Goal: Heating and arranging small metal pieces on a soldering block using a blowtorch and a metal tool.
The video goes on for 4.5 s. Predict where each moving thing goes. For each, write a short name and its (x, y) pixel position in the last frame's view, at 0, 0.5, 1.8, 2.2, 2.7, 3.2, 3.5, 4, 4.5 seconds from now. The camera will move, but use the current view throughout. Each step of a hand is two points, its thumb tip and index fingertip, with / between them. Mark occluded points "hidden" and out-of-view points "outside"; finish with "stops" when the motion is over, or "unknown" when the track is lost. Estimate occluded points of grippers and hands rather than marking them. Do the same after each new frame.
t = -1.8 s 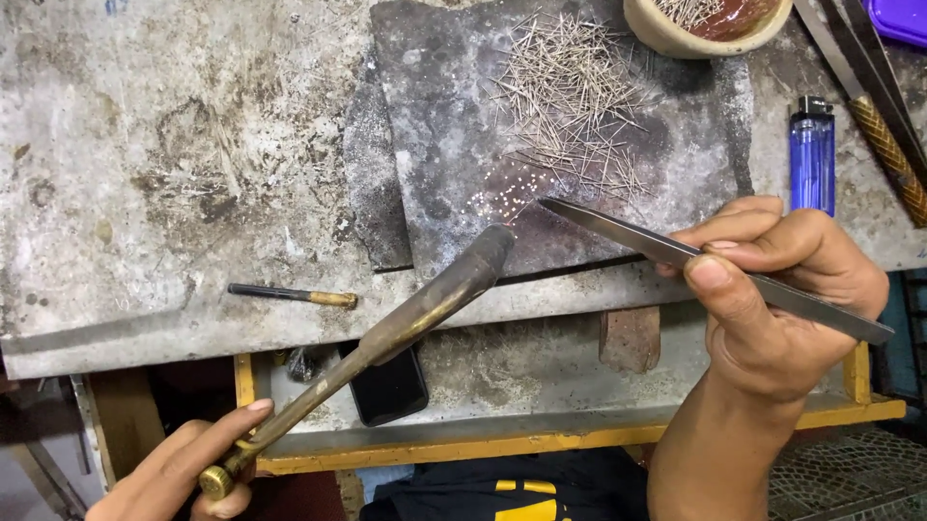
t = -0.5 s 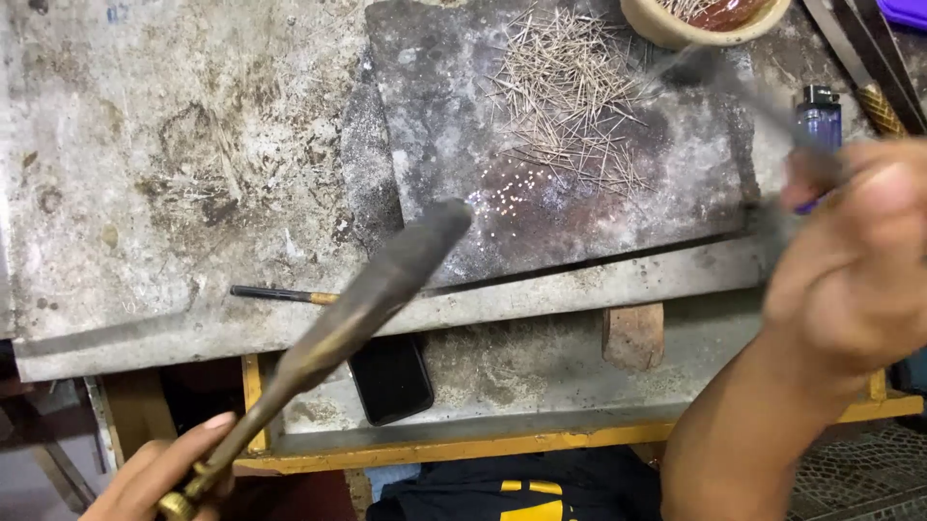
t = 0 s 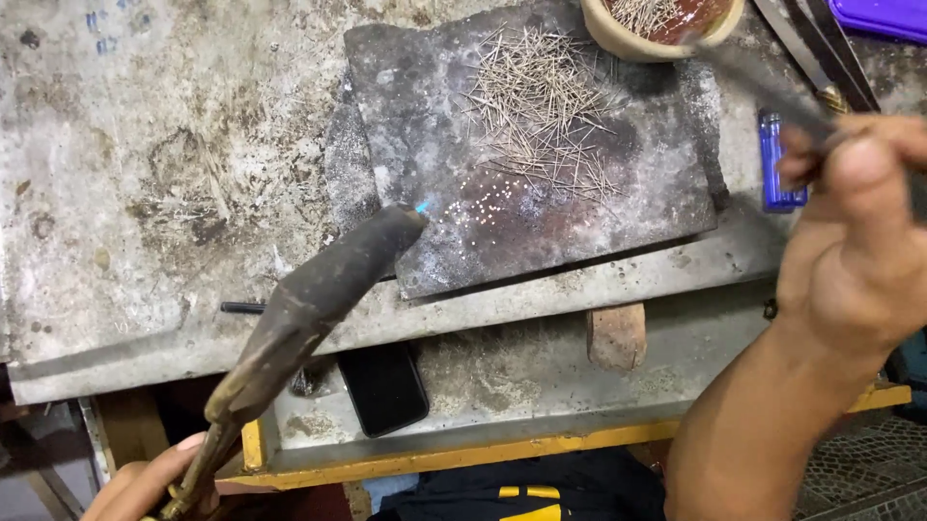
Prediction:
brass blowtorch: (284, 340) (288, 340) (372, 353) (372, 346) (373, 346) (374, 346) (369, 349) (296, 345) (274, 341)
long steel tweezers: (826, 133) (781, 213) (671, 274) (666, 273) (664, 273) (667, 274) (667, 275) (759, 174) (783, 158)
left hand: outside/(212, 433) outside/(217, 435) (214, 519)/(265, 423) (209, 489)/(271, 418) (223, 457)/(270, 412) (226, 459)/(270, 411) (231, 480)/(270, 416) (197, 516)/(215, 440) (211, 519)/(210, 435)
right hand: (861, 151)/(869, 136) (769, 197)/(807, 219) (654, 260)/(693, 272) (644, 260)/(679, 272) (640, 255)/(682, 270) (641, 258)/(682, 269) (642, 258)/(681, 269) (795, 187)/(817, 205) (811, 162)/(848, 157)

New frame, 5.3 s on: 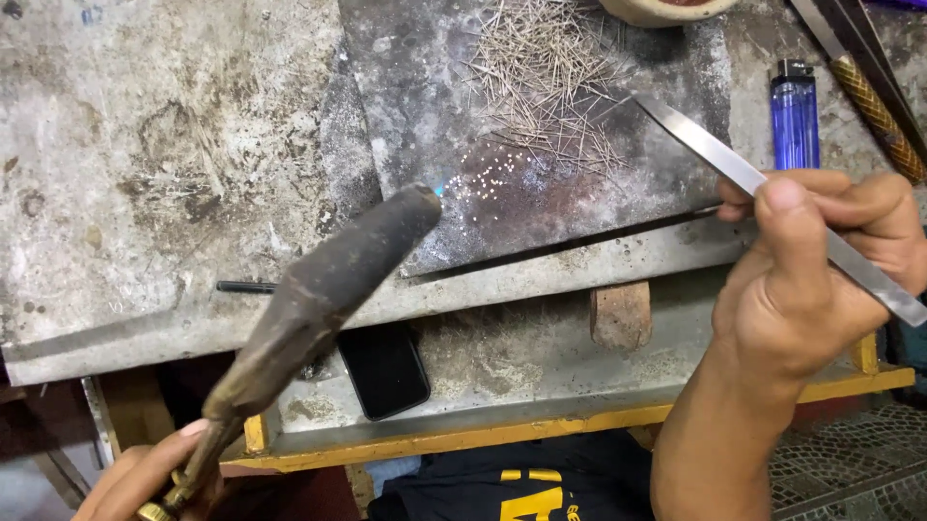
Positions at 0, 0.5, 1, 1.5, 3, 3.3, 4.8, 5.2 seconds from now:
brass blowtorch: (287, 329) (367, 357) (375, 350) (376, 347) (373, 346) (308, 331) (359, 352) (367, 348)
long steel tweezers: (782, 207) (701, 252) (697, 253) (696, 251) (701, 247) hidden (677, 253) (674, 254)
thin metal pin: (613, 107) (514, 204) (513, 204) (512, 202) (513, 198) hidden hidden hidden
left hand: (210, 504)/(214, 420) (220, 494)/(254, 417) (224, 501)/(268, 414) (211, 497)/(264, 414) (211, 497)/(259, 413) (199, 501)/(217, 420) (231, 501)/(241, 422) (219, 506)/(254, 419)
right hand: (782, 181)/(806, 220) (685, 241)/(732, 252) (684, 240)/(727, 247) (680, 240)/(727, 247) (688, 233)/(731, 242) unknown

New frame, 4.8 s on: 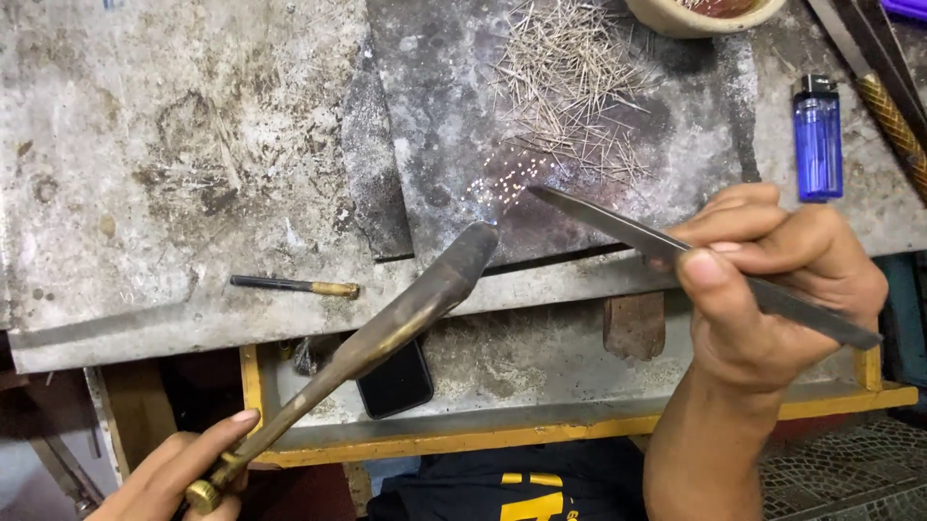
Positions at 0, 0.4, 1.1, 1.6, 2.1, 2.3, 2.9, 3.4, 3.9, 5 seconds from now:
brass blowtorch: (365, 347) (375, 345) (364, 332) (365, 326) (367, 324) (366, 324) (363, 325) (324, 316) (314, 309) (345, 338)
long steel tweezers: (704, 265) (700, 265) (683, 257) (682, 259) (681, 261) (682, 262) (686, 263) (860, 28) (778, 196) (724, 250)
left hand: (232, 493)/(245, 414) (222, 499)/(260, 413) (205, 482)/(253, 406) (219, 451)/(255, 399) (214, 442)/(256, 396) (213, 441)/(256, 397) (209, 458)/(255, 397) (196, 482)/(227, 411) (197, 484)/(221, 409) (207, 491)/(231, 413)
right hand: (706, 248)/(738, 266) (686, 250)/(726, 264) (668, 241)/(710, 258) (665, 241)/(713, 258) (664, 241)/(703, 259) (663, 243)/(704, 260) (666, 243)/(706, 258) (884, 53)/(875, 28) (768, 175)/(817, 200) (722, 236)/(767, 258)

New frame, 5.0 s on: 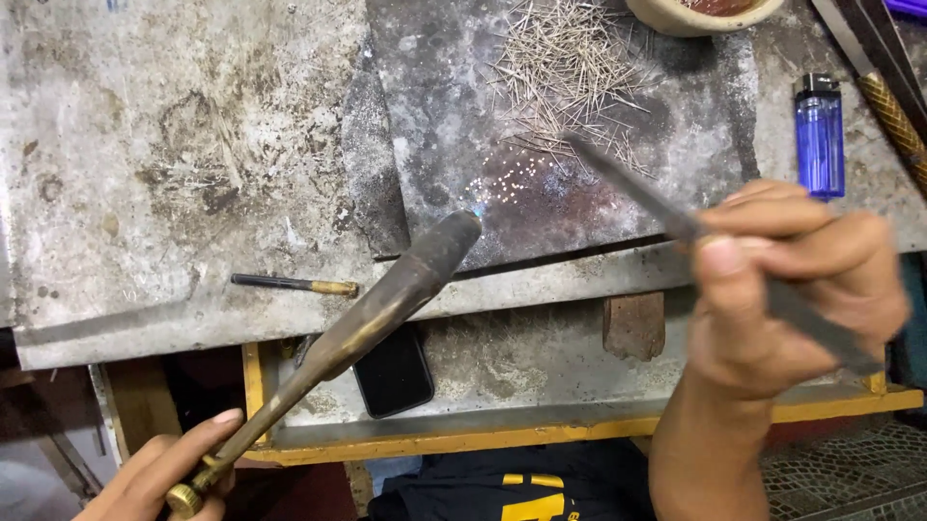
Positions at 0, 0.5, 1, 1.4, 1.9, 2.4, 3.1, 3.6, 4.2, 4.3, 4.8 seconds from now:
brass blowtorch: (345, 339) (359, 318) (359, 315) (361, 314) (362, 313) (362, 315) (244, 302) (221, 289) (237, 291) (260, 305) (347, 308)
long steel tweezers: (721, 250) (639, 264) (637, 264) (634, 266) (635, 265) (641, 268) (855, 14) (814, 200) (816, 166) (836, 175) (661, 252)
thin metal pin: hidden hidden hidden hidden hidden hidden hidden (625, 102) (650, 55) (681, 42) (491, 165)
left hand: (207, 490)/(232, 413) (202, 467)/(249, 401) (199, 440)/(248, 393) (201, 441)/(249, 393) (199, 443)/(250, 393) (202, 440)/(249, 394) (195, 496)/(203, 440) (205, 484)/(214, 460) (209, 492)/(213, 429) (208, 496)/(207, 410) (197, 447)/(243, 391)
right hand: (719, 236)/(765, 258) (626, 252)/(671, 273) (624, 249)/(668, 270) (625, 250)/(667, 271) (625, 251)/(668, 272) (627, 252)/(672, 276) (899, 36)/(867, 34) (809, 174)/(842, 206) (819, 146)/(838, 179) (842, 166)/(862, 196) (648, 236)/(687, 257)

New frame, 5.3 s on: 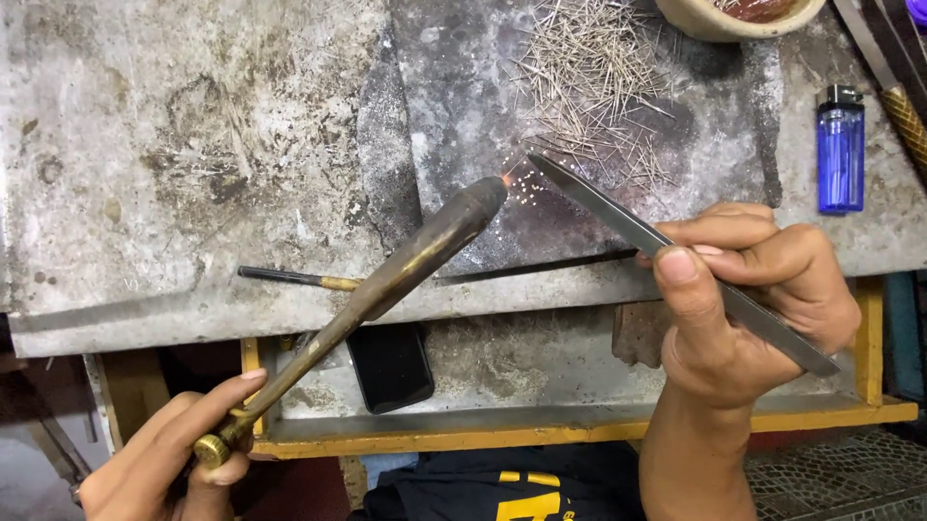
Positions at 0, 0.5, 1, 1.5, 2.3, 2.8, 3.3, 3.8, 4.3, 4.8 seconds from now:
brass blowtorch: (369, 294) (368, 294) (368, 294) (367, 297) (231, 271) (248, 267) (235, 272) (256, 275) (346, 292) (370, 293)
long steel tweezers: (682, 263) (680, 265) (676, 267) (681, 268) (826, 164) (777, 216) (776, 213) (786, 207) (704, 257) (686, 263)
left hand: (219, 424)/(258, 376) (216, 422)/(257, 374) (216, 419)/(257, 376) (210, 427)/(256, 379) (168, 480)/(197, 422) (163, 481)/(187, 403) (169, 479)/(183, 410) (175, 486)/(190, 400) (198, 448)/(242, 381) (223, 416)/(262, 371)
right hand: (671, 247)/(711, 273) (668, 247)/(710, 274) (666, 249)/(708, 275) (671, 251)/(712, 277) (846, 157)/(884, 143) (772, 187)/(811, 221) (776, 187)/(820, 228) (788, 188)/(830, 221) (702, 236)/(742, 264) (677, 238)/(716, 268)

